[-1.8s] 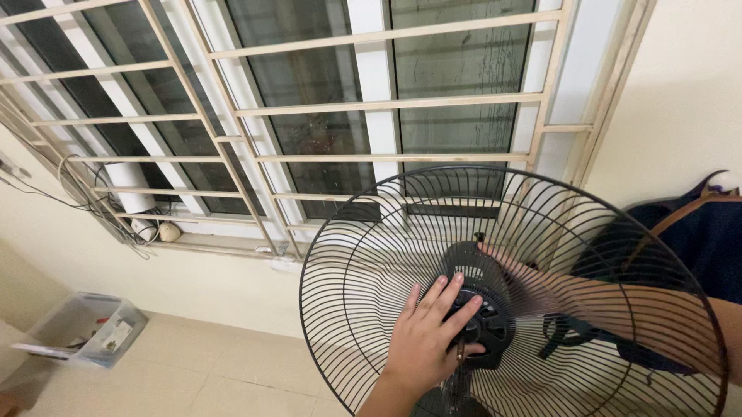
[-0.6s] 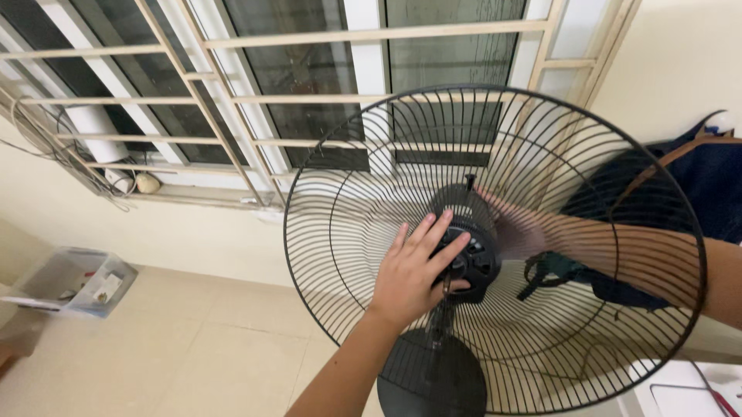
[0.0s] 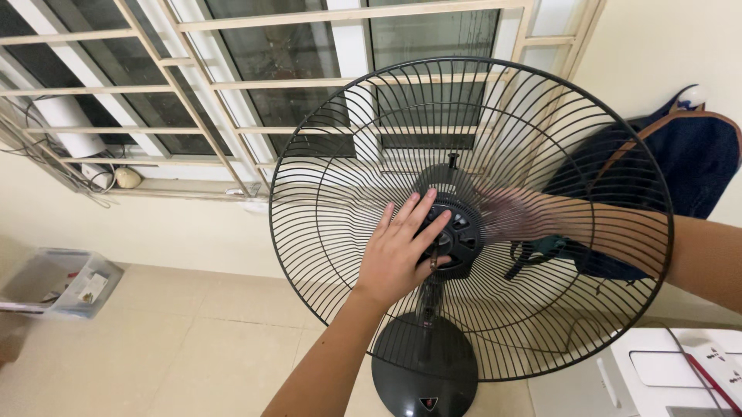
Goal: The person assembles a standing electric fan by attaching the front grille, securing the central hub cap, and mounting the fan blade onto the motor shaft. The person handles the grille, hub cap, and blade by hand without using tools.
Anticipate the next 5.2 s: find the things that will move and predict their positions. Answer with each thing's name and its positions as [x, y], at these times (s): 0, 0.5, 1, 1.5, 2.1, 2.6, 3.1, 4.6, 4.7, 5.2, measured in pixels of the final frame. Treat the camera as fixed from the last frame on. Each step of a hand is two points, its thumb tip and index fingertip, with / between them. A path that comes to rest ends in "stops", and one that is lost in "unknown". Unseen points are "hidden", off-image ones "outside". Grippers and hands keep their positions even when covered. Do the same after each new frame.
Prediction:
black wire fan grille: [461, 227] [444, 219] [444, 219] [444, 219] [444, 219] [444, 219] [444, 219] hidden hidden hidden
left hand: [447, 261]/[449, 212] [423, 264]/[427, 217] [300, 263]/[268, 214] [277, 280]/[261, 233] [393, 302]/[385, 245] outside/[698, 374] outside outside outside outside
right hand: [484, 179]/[465, 210] [540, 178]/[506, 198] [681, 239]/[628, 234] [701, 349]/[674, 321] outside unknown

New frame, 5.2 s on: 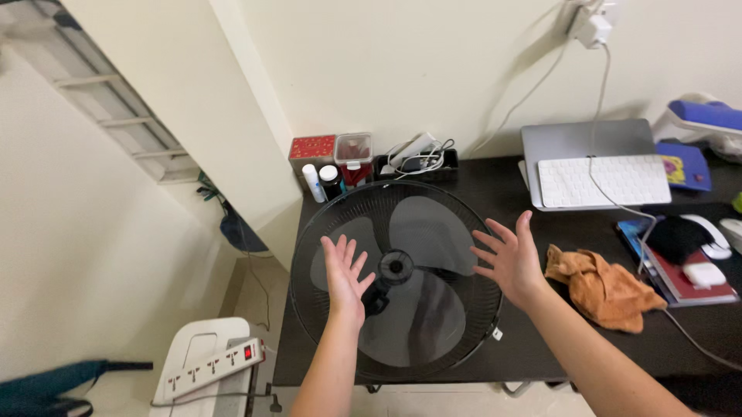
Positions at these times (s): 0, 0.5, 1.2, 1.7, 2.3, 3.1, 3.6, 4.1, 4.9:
black plastic locking ring: [376, 302] [376, 302] hidden hidden [390, 279] [392, 250] [424, 237] [444, 218] [342, 303]
small black hub cap: [380, 300] [380, 300] [383, 291] [384, 286] [379, 284] [383, 268] [383, 268] [383, 268] hidden
left hand: [324, 243]/[341, 238] [343, 248]/[348, 252] [375, 265]/[366, 267] [390, 296]/[379, 278] [387, 284]/[381, 281] [347, 261]/[349, 258] [311, 251]/[312, 246] [265, 297]/[266, 288] outside
right hand: [530, 213]/[489, 222] [499, 198]/[467, 213] [457, 225]/[447, 239] [409, 278]/[418, 258] [402, 294]/[385, 264] [403, 253]/[406, 244] [431, 235]/[431, 227] [455, 216]/[454, 209] [354, 298]/[351, 286]

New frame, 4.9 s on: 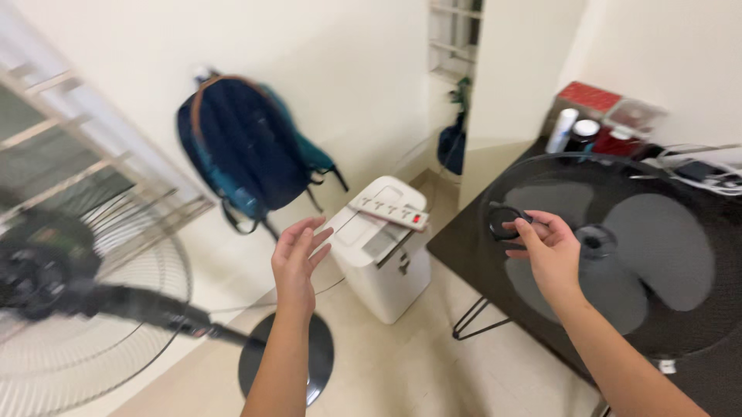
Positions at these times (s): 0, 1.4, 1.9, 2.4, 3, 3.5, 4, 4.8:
black plastic locking ring: [507, 222] [148, 341] [120, 329] [116, 324] [95, 322] [84, 314] [78, 304] [41, 299]
left hand: [307, 230]/[311, 222] outside [90, 348]/[73, 336] [98, 333]/[85, 326] [80, 331]/[65, 325] [71, 323]/[58, 315] [63, 315]/[49, 306] [34, 314]/[19, 304]
right hand: [522, 224]/[525, 214] [155, 336]/[162, 320] [136, 315]/[132, 302] [127, 309]/[123, 300] [105, 307]/[102, 299] [97, 306]/[93, 292] [95, 294]/[91, 285] [63, 295]/[57, 285]

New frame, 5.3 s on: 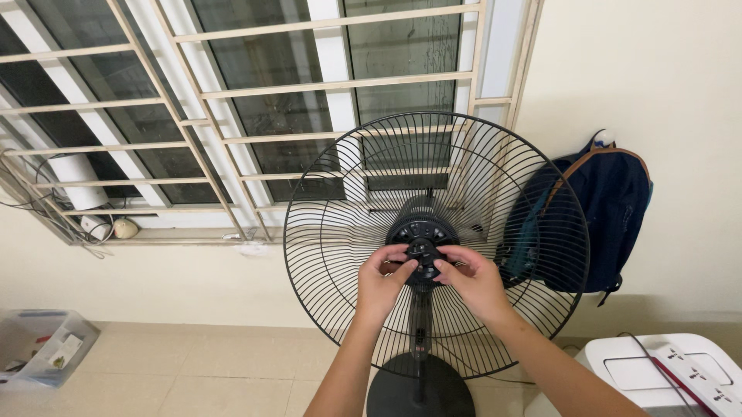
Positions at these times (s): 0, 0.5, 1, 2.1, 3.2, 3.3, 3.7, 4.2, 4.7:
black plastic locking ring: [422, 257] [422, 256] [424, 253] [423, 254] [427, 263] [428, 269] [426, 279] [427, 272] [426, 262]
left hand: [413, 264]/[408, 248] [412, 260]/[406, 245] [414, 256]/[409, 242] [415, 258]/[408, 243] [416, 264]/[409, 255] [418, 267]/[412, 258] [410, 277]/[409, 267] [409, 275]/[410, 262] [408, 278]/[410, 255]
right hand: [440, 265]/[437, 252] [437, 261]/[434, 248] [437, 258]/[436, 245] [438, 260]/[440, 244] [440, 273]/[441, 250] [443, 275]/[442, 256] [453, 277]/[446, 269] [455, 274]/[446, 265] [454, 275]/[448, 262]

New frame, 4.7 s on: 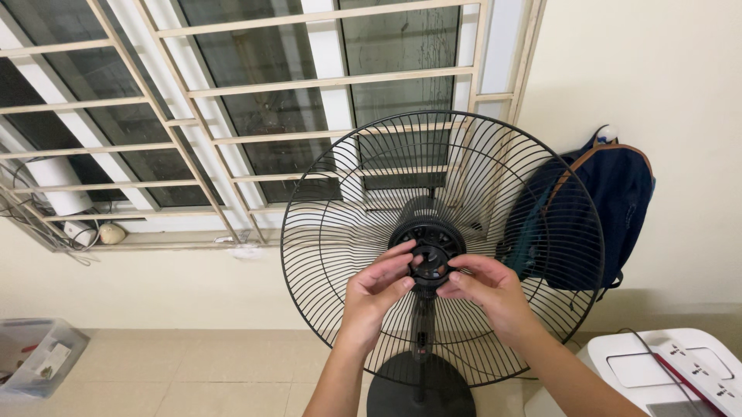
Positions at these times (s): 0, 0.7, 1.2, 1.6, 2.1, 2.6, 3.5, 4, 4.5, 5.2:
black plastic locking ring: [429, 264] [428, 284] [427, 263] stops
left hand: [412, 281]/[413, 258] [406, 269]/[410, 267] [415, 264]/[410, 251] [418, 260]/[412, 250] [417, 258]/[410, 248] [422, 253]/[416, 244] [421, 281]/[408, 252] [415, 279]/[409, 252] [412, 276]/[409, 250] [408, 267]/[403, 262]
right hand: [458, 276]/[450, 262] [455, 272]/[446, 272] [450, 261]/[443, 257] [449, 260]/[445, 255] [446, 262]/[443, 253] [446, 265]/[446, 263] [445, 266]/[445, 259] [444, 270]/[447, 261] [437, 279]/[435, 239] [436, 287]/[440, 248]

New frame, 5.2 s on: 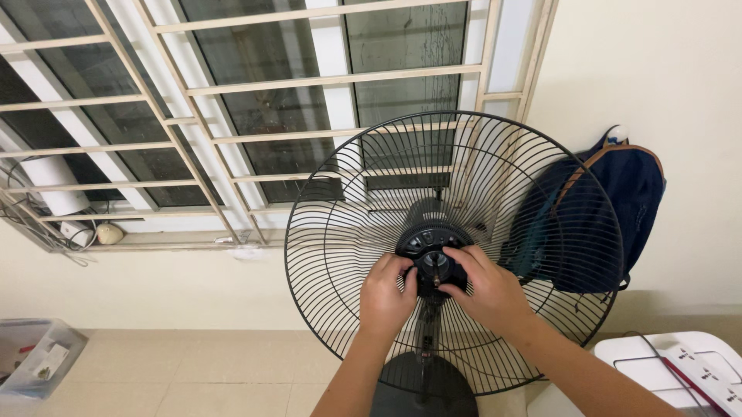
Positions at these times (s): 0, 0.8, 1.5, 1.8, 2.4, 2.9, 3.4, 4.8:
left hand: [414, 269]/[409, 264] [413, 275]/[431, 241] [428, 284]/[415, 248] [420, 279]/[429, 245] [418, 274]/[414, 248] [414, 277]/[431, 248] [419, 284]/[407, 249] [440, 285]/[412, 246]
right hand: [443, 290]/[447, 250] [443, 283]/[450, 243] [447, 283]/[445, 240] [447, 284]/[441, 242] [450, 285]/[442, 248] [446, 289]/[444, 249] [454, 279]/[441, 244] [447, 283]/[432, 252]

